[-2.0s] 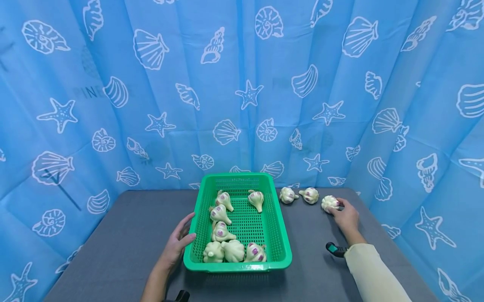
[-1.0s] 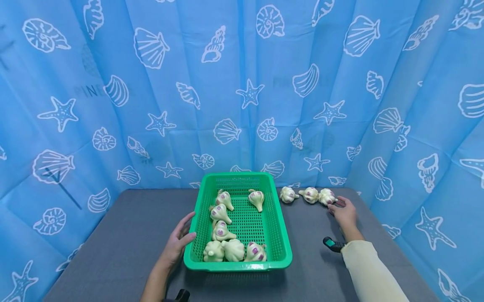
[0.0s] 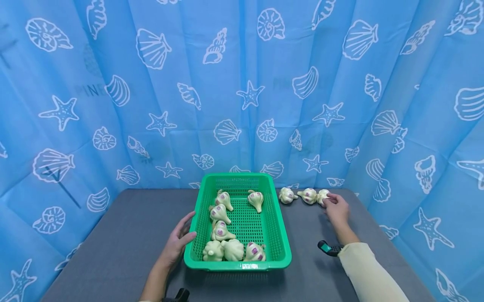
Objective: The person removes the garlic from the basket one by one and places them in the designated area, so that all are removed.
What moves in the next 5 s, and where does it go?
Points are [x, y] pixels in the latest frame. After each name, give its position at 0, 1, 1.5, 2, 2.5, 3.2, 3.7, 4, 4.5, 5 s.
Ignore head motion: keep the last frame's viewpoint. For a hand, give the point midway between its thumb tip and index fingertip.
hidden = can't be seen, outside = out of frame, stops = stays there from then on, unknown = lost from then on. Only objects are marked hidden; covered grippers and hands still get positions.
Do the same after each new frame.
white garlic bulb with purple marks: [256, 200] [256, 200] [256, 200] [256, 200] [256, 200] [251, 205] [245, 211] [243, 214] [243, 216] [244, 208]
right hand: [330, 197] [298, 170] [276, 168] [258, 175] [253, 186] [248, 197] [247, 206] [243, 211] [241, 216] [243, 207]

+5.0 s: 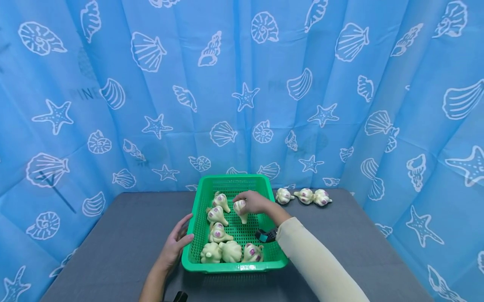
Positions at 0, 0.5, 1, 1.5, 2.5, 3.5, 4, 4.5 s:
white garlic bulb with purple marks: [241, 209] [246, 203] [257, 197] [265, 192] [284, 190] [294, 205] [292, 208] [291, 209]
right hand: [240, 208] [245, 201] [257, 194] [266, 187] [287, 183] [297, 201] [295, 204] [294, 205]

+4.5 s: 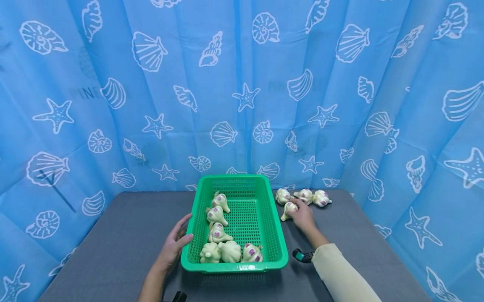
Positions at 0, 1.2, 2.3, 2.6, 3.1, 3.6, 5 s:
right hand: [293, 206] [292, 191] [262, 184] [253, 190] [239, 212] [238, 235] [252, 259]

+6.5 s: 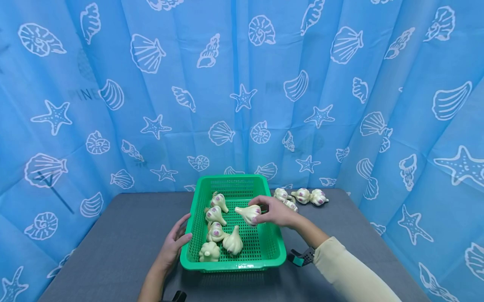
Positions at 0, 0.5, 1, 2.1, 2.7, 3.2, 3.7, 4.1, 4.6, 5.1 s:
white garlic bulb with purple marks: [251, 215] [262, 194] [276, 185] [306, 198] [312, 208] [308, 211] stops
right hand: [255, 213] [267, 192] [280, 184] [311, 198] [315, 207] [312, 209] [312, 208] [317, 206] [316, 201] [300, 195]

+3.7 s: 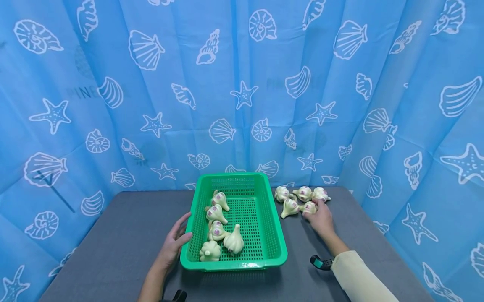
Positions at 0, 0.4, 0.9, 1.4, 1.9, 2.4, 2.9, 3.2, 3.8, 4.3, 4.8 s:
right hand: [315, 207] [319, 205] [319, 200] [302, 194] [273, 197] [244, 213] [239, 226] [238, 233] [237, 234] [234, 237] [230, 248]

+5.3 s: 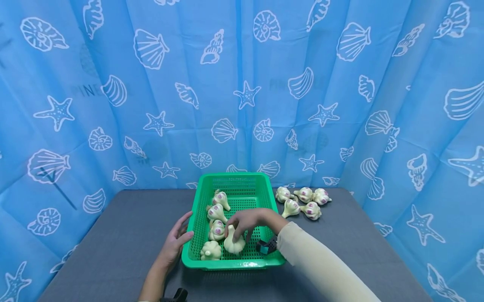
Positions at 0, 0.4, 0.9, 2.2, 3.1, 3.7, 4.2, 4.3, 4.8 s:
white garlic bulb: [234, 242] [235, 220] [246, 197] [302, 189] [328, 201] [332, 211] stops
right hand: [233, 239] [237, 216] [251, 193] [309, 185] [337, 200] [342, 211] [347, 210] stops

